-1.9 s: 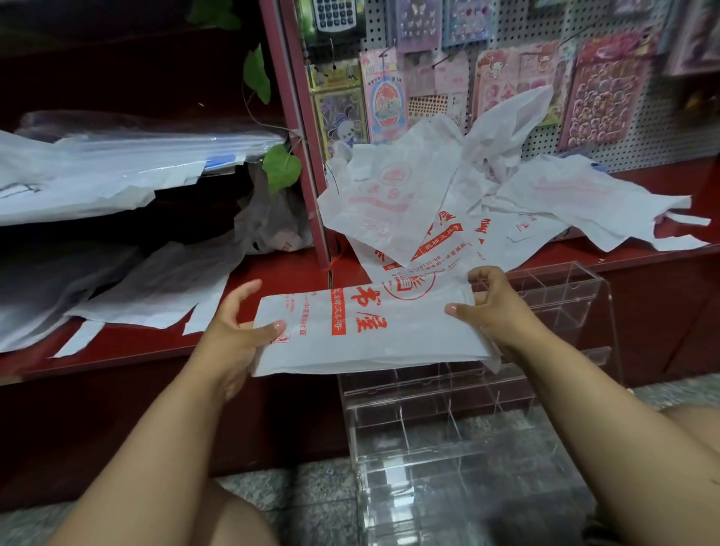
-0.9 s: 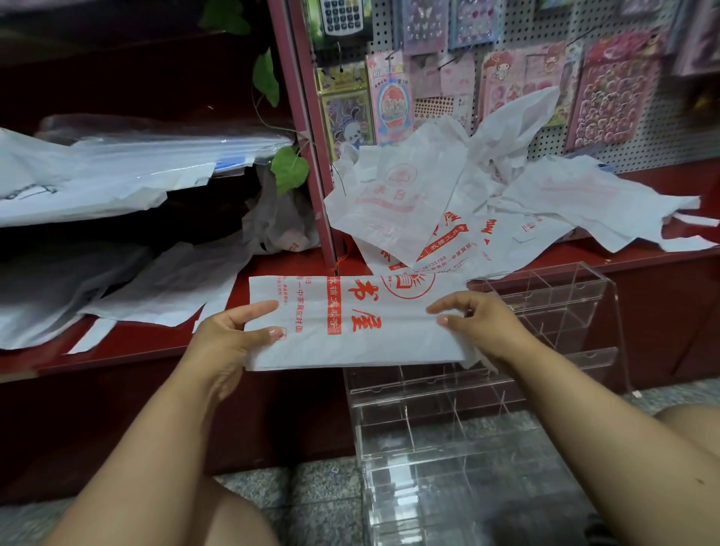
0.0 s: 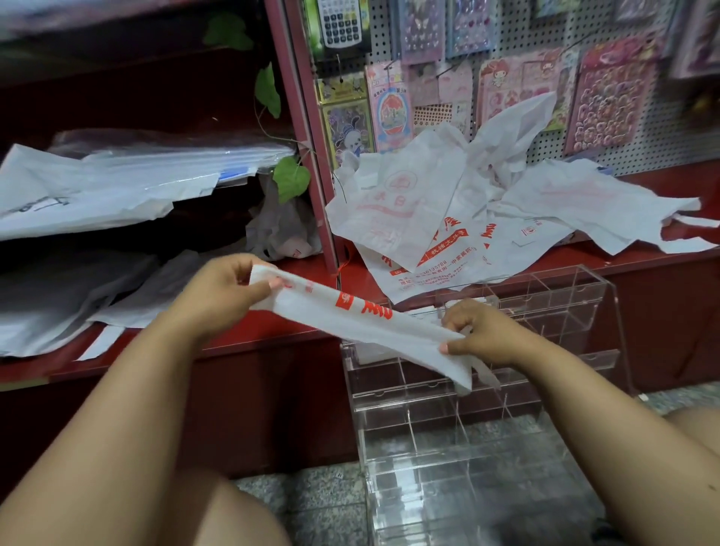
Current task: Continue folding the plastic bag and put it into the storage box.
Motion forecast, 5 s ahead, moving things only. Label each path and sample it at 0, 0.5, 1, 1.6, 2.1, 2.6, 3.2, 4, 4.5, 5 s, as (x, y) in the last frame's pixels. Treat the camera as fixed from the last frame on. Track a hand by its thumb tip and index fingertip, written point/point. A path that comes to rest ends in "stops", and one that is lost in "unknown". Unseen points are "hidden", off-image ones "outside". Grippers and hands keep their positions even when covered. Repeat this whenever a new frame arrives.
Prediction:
white plastic bag with red print: (366, 322) (400, 321) (404, 317) (409, 348) (415, 335) (415, 334) (409, 332) (387, 325) (396, 317) (390, 307)
left hand: (277, 281)/(278, 282) (372, 198)/(356, 188) (384, 246)/(404, 245) (395, 300)/(408, 304) (393, 266)/(411, 275) (402, 291)/(414, 268) (407, 346)/(405, 343) (386, 335)/(385, 346) (392, 336)/(376, 332) (386, 316)/(388, 329)
right hand: (439, 350)/(449, 347) (411, 322)/(413, 322) (408, 312)/(410, 314) (416, 295)/(418, 303) (419, 297)/(421, 298) (417, 302)/(425, 306) (414, 294)/(429, 282) (410, 337)/(384, 335) (400, 339)/(409, 287) (399, 331)/(402, 321)

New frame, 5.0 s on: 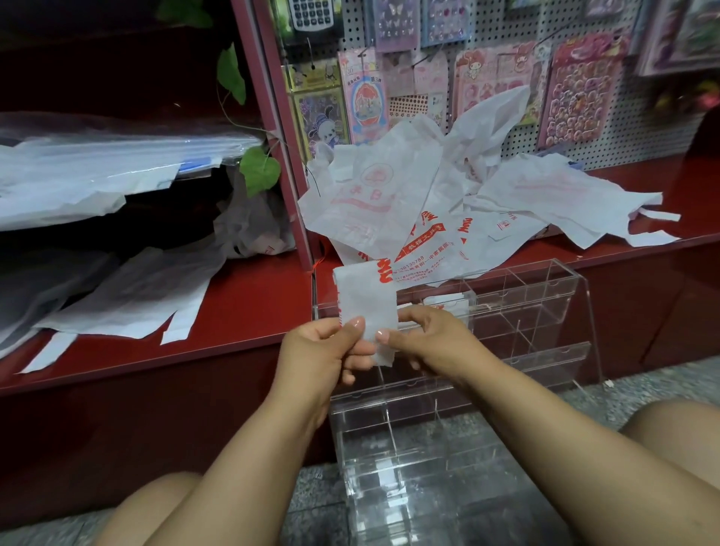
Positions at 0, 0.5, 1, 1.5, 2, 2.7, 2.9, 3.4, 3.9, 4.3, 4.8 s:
white plastic bag with red print: (367, 306) (369, 305) (391, 320) (408, 309) (457, 258) (494, 291) (492, 308) stops
white plastic bag with faint red print: (142, 293) (142, 293) (142, 293) (142, 293) (142, 293) (142, 293) (142, 293) (142, 293) (146, 297) (149, 302) (336, 368)
left hand: (362, 317)/(364, 330) (368, 316)/(377, 330) (389, 316)/(370, 321) (395, 270)/(388, 297) (438, 233)/(443, 250) (481, 276)/(477, 287) (474, 278)/(469, 294) (342, 268)/(343, 293) (165, 314)/(146, 323) (198, 290)/(194, 301) (332, 257)/(331, 262)
right hand: (376, 332)/(380, 321) (379, 330)/(379, 337) (394, 306)/(392, 297) (402, 288)/(405, 292) (467, 231)/(467, 241) (509, 275)/(507, 277) (508, 278)/(504, 283) (367, 296)/(372, 287) (332, 312)/(341, 292) (332, 312)/(344, 293) (344, 312)/(342, 320)

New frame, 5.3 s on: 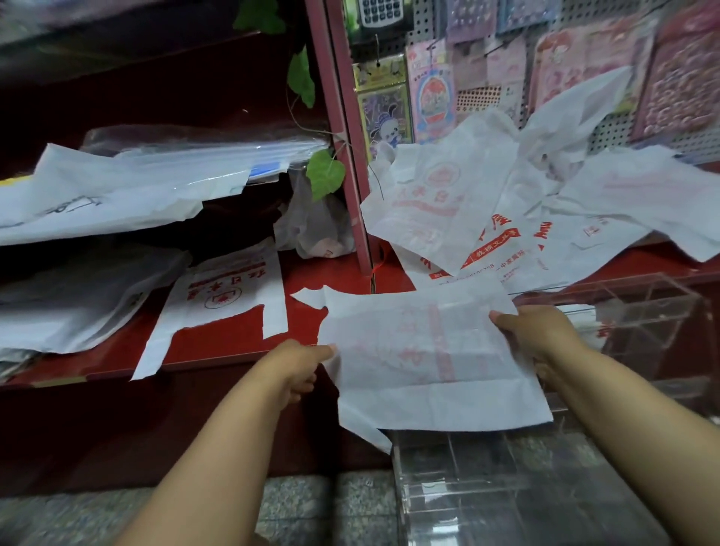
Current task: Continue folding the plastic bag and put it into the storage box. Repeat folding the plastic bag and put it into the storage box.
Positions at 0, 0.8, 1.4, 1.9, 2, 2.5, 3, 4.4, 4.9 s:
white plastic bag with faint red print: (428, 358) (434, 328) (430, 302) (422, 317) (425, 319) (423, 313) (421, 317) (460, 337) (423, 329)
left hand: (335, 348)/(313, 360) (344, 314)/(342, 290) (328, 283)/(328, 293) (319, 286)/(307, 277) (324, 293)/(315, 280) (344, 321)/(347, 305) (338, 334)/(341, 309) (460, 311)/(457, 300) (420, 267)/(427, 270)
right hand: (489, 312)/(490, 322) (528, 309)/(522, 272) (534, 265)/(536, 265) (526, 278)/(530, 267) (531, 280)/(530, 277) (515, 305)/(511, 286) (515, 308)/(509, 285) (427, 242)/(426, 233) (435, 323)/(456, 341)

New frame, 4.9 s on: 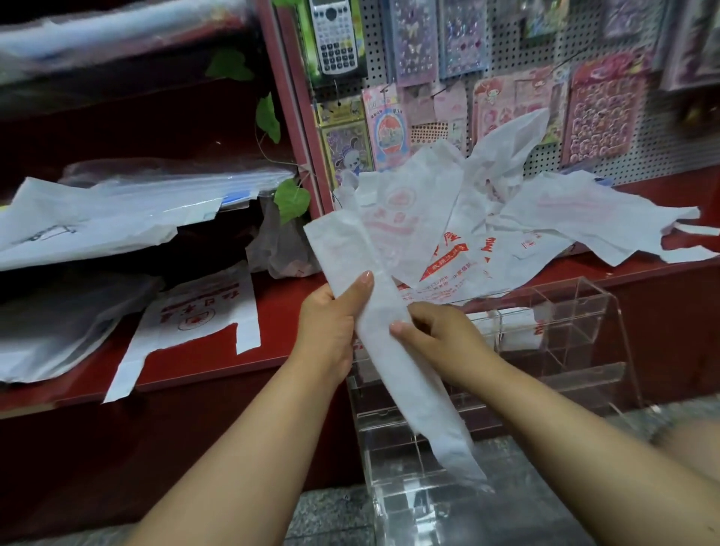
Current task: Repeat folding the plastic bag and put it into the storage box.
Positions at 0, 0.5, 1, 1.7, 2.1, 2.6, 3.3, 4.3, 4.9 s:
white plastic bag with faint red print: (388, 338) (390, 324) (415, 359) (430, 332) (430, 334) (400, 319) (383, 319) (386, 326) (419, 319)
left hand: (371, 277)/(378, 279) (370, 249)/(387, 253) (401, 302)/(406, 314) (399, 282)/(408, 270) (403, 300)/(408, 271) (394, 331)/(403, 347) (380, 335)/(392, 349) (387, 333)/(389, 346) (409, 331)/(414, 345)
right hand: (388, 325)/(406, 339) (398, 330)/(409, 338) (418, 304)/(416, 309) (425, 305)/(424, 301) (421, 299)/(424, 302) (412, 308)/(428, 294) (416, 349)/(399, 352) (404, 350)/(410, 318) (432, 311)/(435, 318)

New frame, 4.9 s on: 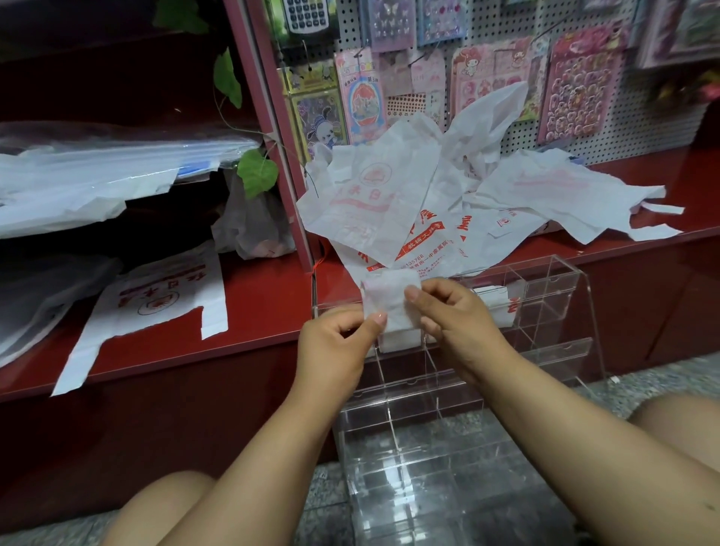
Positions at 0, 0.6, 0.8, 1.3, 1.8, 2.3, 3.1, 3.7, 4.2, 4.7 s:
white plastic bag with faint red print: (391, 299) (431, 277) (465, 264) (496, 258) (494, 297) (493, 299) (490, 302) (490, 302) (490, 302) hidden
white plastic bag with red print: (158, 297) (158, 297) (158, 297) (158, 297) (158, 297) (158, 297) (166, 315) (277, 303) (353, 344) (370, 339)
left hand: (381, 312)/(387, 326) (413, 259)/(413, 272) (448, 250)/(442, 254) (482, 246)/(479, 249) (483, 273)/(473, 292) (395, 259)/(405, 275) (252, 299)/(248, 310) (399, 244)/(409, 255) (266, 329)/(249, 347) (276, 335)/(279, 321)
right hand: (405, 291)/(408, 298) (436, 255)/(436, 234) (470, 234)/(470, 236) (504, 245)/(506, 245) (503, 288)/(510, 292) (435, 260)/(460, 285) (350, 309)/(363, 319) (359, 313)/(368, 329) (418, 307)/(415, 309) (439, 285)/(438, 282)

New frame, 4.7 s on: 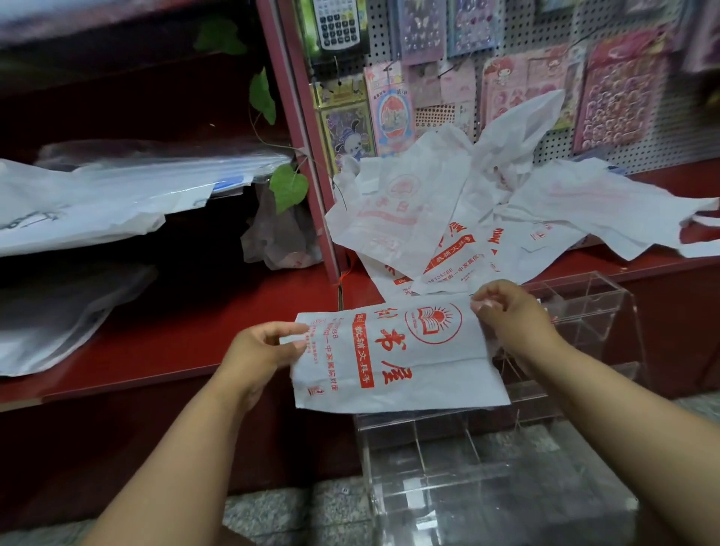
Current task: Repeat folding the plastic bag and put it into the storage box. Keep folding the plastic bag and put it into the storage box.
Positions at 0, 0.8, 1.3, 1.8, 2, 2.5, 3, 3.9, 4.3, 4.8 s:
white plastic bag with red print: (396, 353) (380, 313) (379, 326) (380, 319) (384, 321) (374, 324) (373, 318) (411, 327) (420, 310) (434, 338)
left hand: (304, 349)/(307, 335) (266, 280)/(272, 289) (281, 300)/(256, 290) (288, 310)/(268, 308) (292, 307)/(298, 308) (297, 343)/(296, 315) (281, 274)/(284, 280) (389, 229)/(400, 227) (410, 301)/(417, 305) (410, 279)/(424, 283)
right hand: (471, 302)/(471, 299) (482, 250)/(484, 257) (450, 305)/(458, 281) (466, 302)/(453, 296) (470, 303)/(455, 295) (454, 324)/(446, 295) (459, 337)/(467, 336) (422, 317)/(428, 323) (433, 295)/(440, 306) (446, 274)/(450, 287)

